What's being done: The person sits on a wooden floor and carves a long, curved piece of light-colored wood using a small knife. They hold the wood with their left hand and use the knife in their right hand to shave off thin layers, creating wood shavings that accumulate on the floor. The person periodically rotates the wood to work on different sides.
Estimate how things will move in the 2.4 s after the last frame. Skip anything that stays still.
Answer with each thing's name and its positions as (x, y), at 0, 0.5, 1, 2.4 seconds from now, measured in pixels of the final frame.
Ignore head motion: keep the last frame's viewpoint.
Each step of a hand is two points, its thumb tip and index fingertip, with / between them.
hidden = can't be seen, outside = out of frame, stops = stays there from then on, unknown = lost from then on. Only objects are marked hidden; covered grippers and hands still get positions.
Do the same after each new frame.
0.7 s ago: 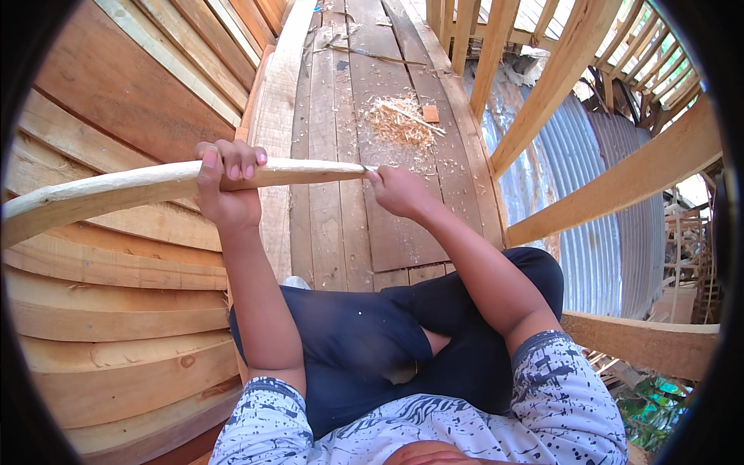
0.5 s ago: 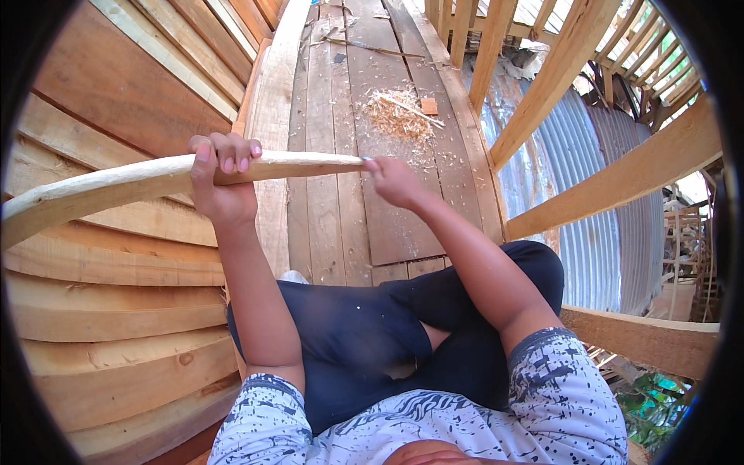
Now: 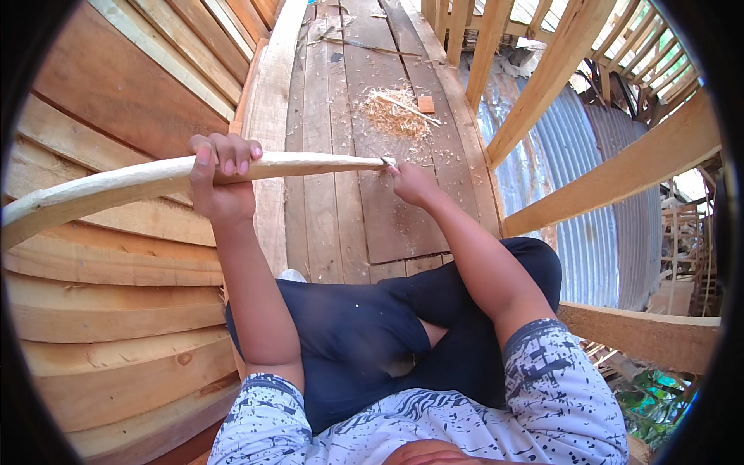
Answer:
long curved light-colored piece of wood: (198, 172) (197, 177) (179, 162) (282, 168)
small carving knife: (388, 165) (376, 161) (385, 183) (394, 183)
left hand: (197, 149)/(209, 165) (197, 146)/(208, 168) (202, 123)/(212, 128) (214, 368)/(198, 348)
right hand: (382, 168)/(391, 178) (386, 170)/(393, 175) (387, 185)/(400, 188) (402, 192)/(415, 188)

